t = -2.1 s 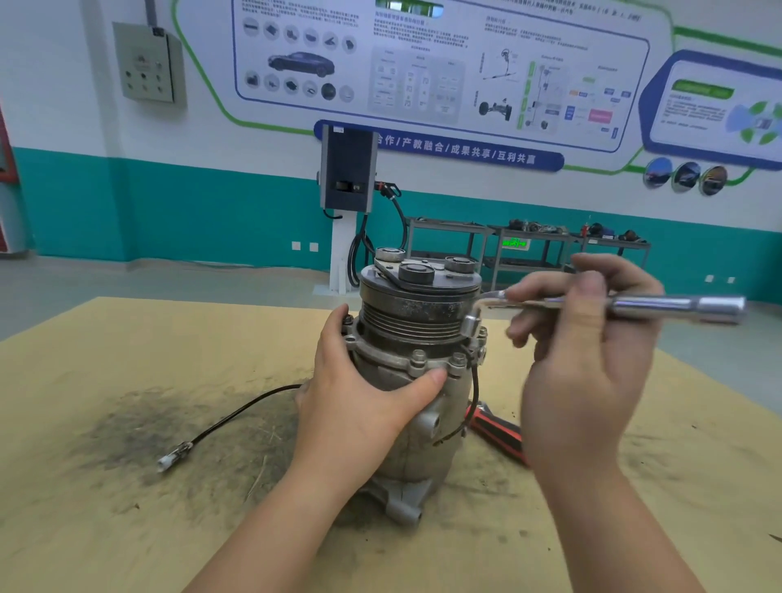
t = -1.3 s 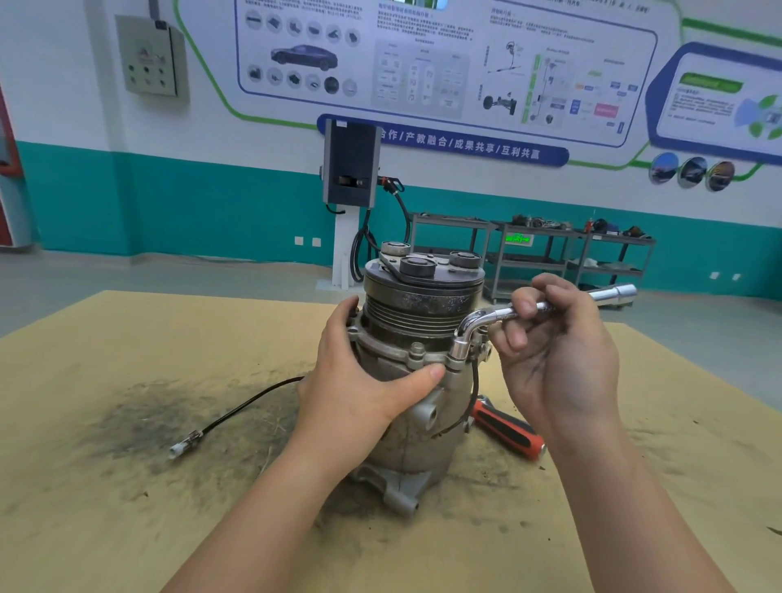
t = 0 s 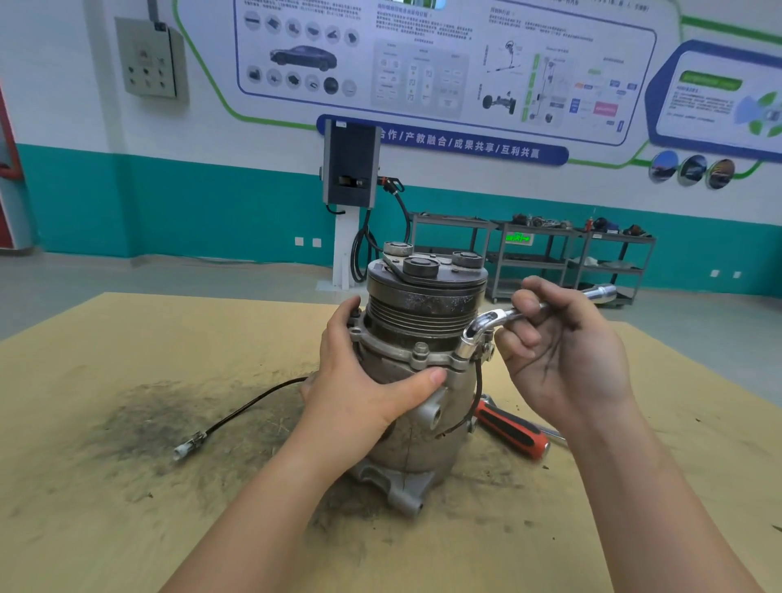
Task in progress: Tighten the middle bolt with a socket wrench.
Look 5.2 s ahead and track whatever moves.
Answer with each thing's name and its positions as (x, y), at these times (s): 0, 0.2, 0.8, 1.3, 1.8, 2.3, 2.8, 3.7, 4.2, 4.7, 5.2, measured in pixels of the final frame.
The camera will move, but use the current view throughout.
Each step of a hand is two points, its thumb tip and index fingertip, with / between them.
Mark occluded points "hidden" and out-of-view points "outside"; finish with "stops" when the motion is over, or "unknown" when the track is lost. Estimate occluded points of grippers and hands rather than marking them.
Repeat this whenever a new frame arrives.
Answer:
chrome L-shaped socket wrench: (541, 308) (553, 307) (583, 341) (616, 299) (550, 310) (595, 343) (618, 312) (584, 306) (468, 365) (555, 308) (529, 312)
right hand: (536, 287)/(526, 285) (541, 285)/(538, 286) (546, 300)/(525, 293) (591, 272)/(584, 259) (539, 299)/(542, 289) (539, 314)/(533, 306) (582, 283)/(574, 279) (541, 283)/(532, 281) (443, 320)/(424, 274) (542, 295)/(539, 263) (523, 296)/(525, 283)

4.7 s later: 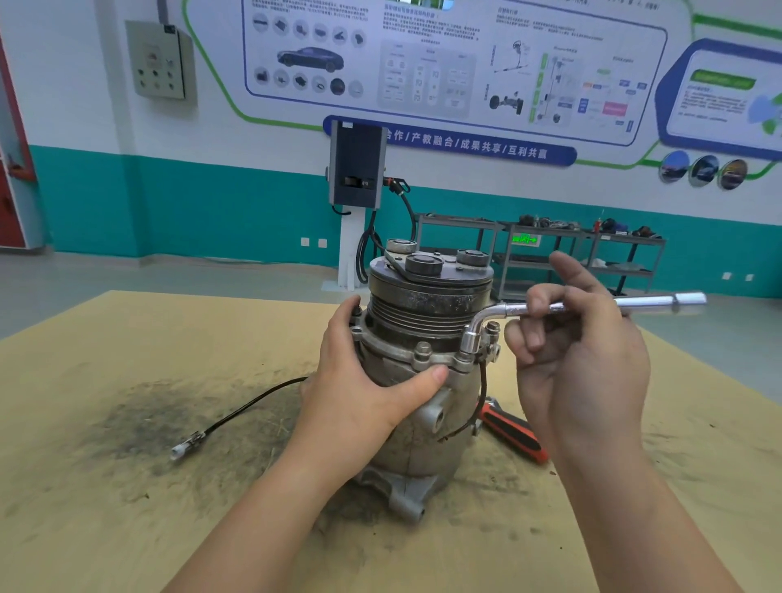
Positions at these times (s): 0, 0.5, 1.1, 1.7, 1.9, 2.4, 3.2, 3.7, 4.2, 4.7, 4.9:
chrome L-shaped socket wrench: (565, 307) (537, 311) (579, 344) (547, 309) (530, 315) (517, 299) (607, 302) (546, 310) (580, 335) (404, 339) (440, 343)
grey metal AC compressor with pulley and cable: (422, 374) (421, 375) (421, 374) (421, 374) (422, 374) (418, 372) (422, 374) (418, 378) (416, 378) (411, 384) (405, 395)
left hand: (452, 375)/(371, 289) (454, 374)/(369, 287) (453, 373)/(370, 289) (453, 374)/(370, 289) (453, 373)/(369, 287) (453, 374)/(369, 288) (463, 376)/(370, 289) (468, 372)/(358, 297) (425, 360)/(365, 312) (406, 352)/(366, 332) (436, 377)/(358, 347)
right hand: (551, 294)/(548, 260) (531, 294)/(534, 281) (513, 295)/(496, 283) (541, 297)/(534, 280) (534, 300)/(532, 288) (518, 284)/(511, 278) (569, 276)/(569, 269) (527, 296)/(535, 285) (537, 314)/(538, 307) (406, 342)/(406, 326) (434, 335)/(433, 317)

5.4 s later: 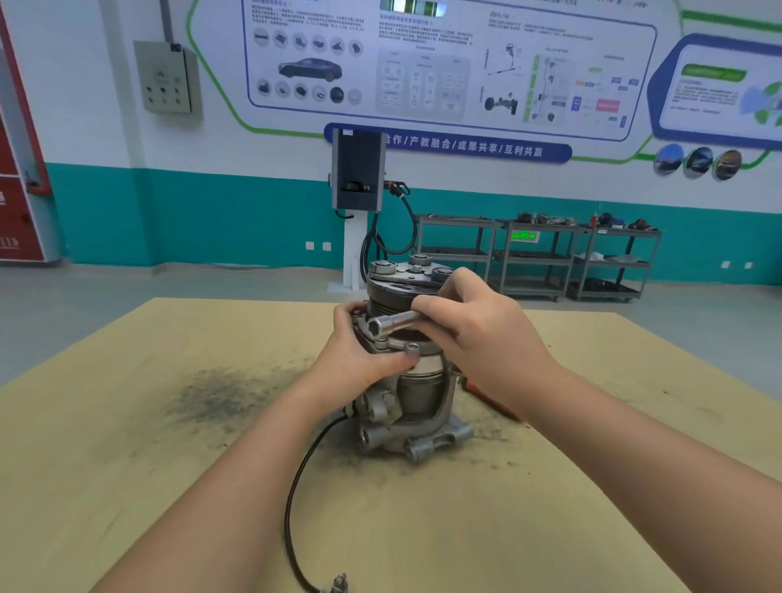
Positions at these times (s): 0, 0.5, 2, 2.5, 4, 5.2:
chrome L-shaped socket wrench: (415, 317) (544, 275) (488, 279) (492, 276) (478, 280) (489, 280)
grey metal AC compressor with pulley and cable: (408, 357) (400, 347) (392, 337) stops
left hand: (417, 360)/(374, 308) (448, 335)/(368, 320) (392, 338)/(339, 282) (393, 373)/(353, 294) (403, 350)/(352, 291) (386, 327)/(360, 294)
right hand: (416, 316)/(417, 305) (532, 266)/(542, 262) (494, 263)/(487, 268) (499, 256)/(493, 261) (475, 269)/(463, 273) (483, 270)/(487, 266)

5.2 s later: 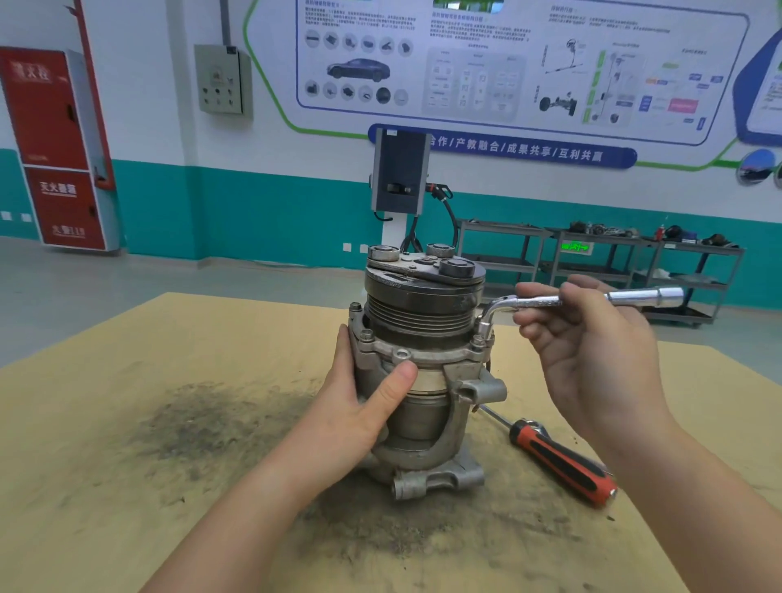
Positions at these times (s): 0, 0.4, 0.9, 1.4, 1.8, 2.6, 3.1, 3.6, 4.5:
chrome L-shaped socket wrench: (568, 300) (553, 301) (565, 310) (413, 306) (577, 295) (544, 299) (607, 347) (612, 267) (583, 364)
left hand: (408, 363)/(375, 307) (409, 362)/(365, 305) (428, 402)/(353, 299) (435, 422)/(371, 316) (436, 417)/(352, 297) (431, 408)/(348, 300) (431, 407)/(351, 300) (430, 407)/(349, 302) (428, 406)/(339, 302)
right hand: (560, 284)/(566, 279) (548, 289)/(546, 286) (553, 298)/(564, 292) (446, 292)/(439, 271) (570, 288)/(582, 274) (535, 280)/(538, 284) (574, 299)/(569, 311) (567, 248)/(564, 249) (526, 319)/(531, 308)

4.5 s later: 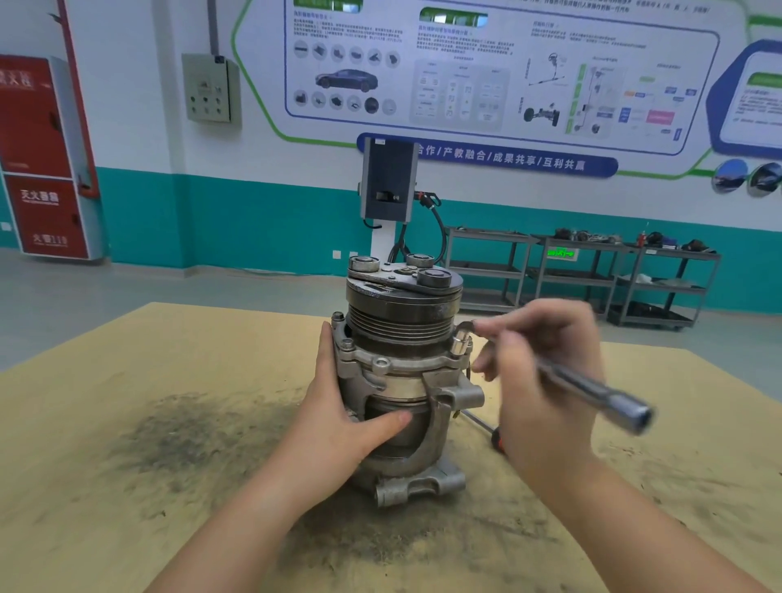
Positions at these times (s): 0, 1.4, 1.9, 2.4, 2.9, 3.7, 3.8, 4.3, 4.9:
chrome L-shaped socket wrench: (550, 369) (567, 356) (584, 273) (530, 308) (564, 373) (539, 302) (530, 307) (556, 336) (584, 285)
left hand: (409, 413)/(322, 311) (409, 411)/(335, 313) stops
right hand: (498, 327)/(500, 316) (517, 312)/(517, 311) (536, 262)/(563, 232) (518, 301)/(520, 288) (504, 314)/(495, 326) (532, 287)/(543, 282) (524, 293)/(531, 289) (532, 303)/(540, 304) (531, 266)/(555, 252)

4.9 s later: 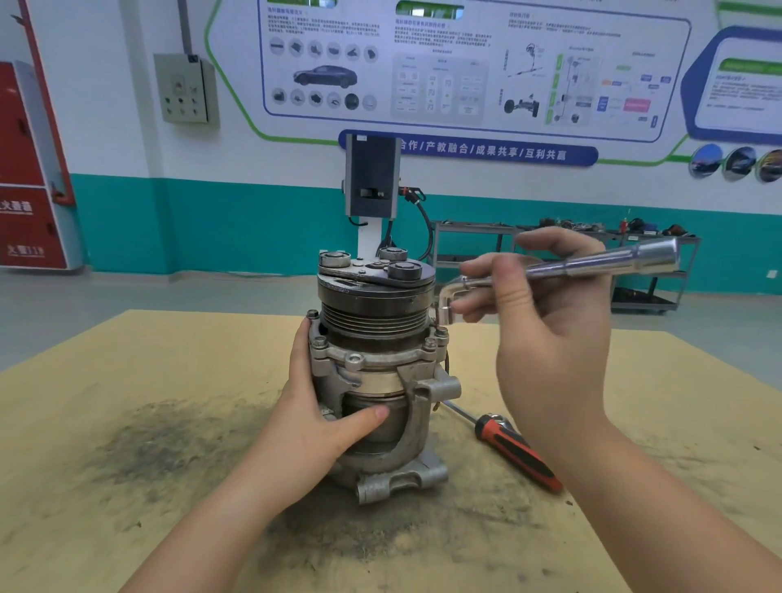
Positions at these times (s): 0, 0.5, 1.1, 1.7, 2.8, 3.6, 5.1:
chrome L-shaped socket wrench: (547, 270) (500, 301) (499, 365) (507, 300) (383, 353) (526, 312) (528, 305)
left hand: (390, 408)/(309, 305) (386, 406)/(308, 306) (386, 405)/(306, 309) (387, 405)/(303, 311) (385, 414)/(311, 302) (353, 418)/(308, 304) (349, 419)/(314, 306)
right hand: (496, 254)/(517, 238) (489, 291)/(492, 288) (484, 340)/(484, 334) (504, 273)/(495, 277) (376, 314)/(379, 306) (513, 293)/(497, 297) (512, 292)/(489, 284)

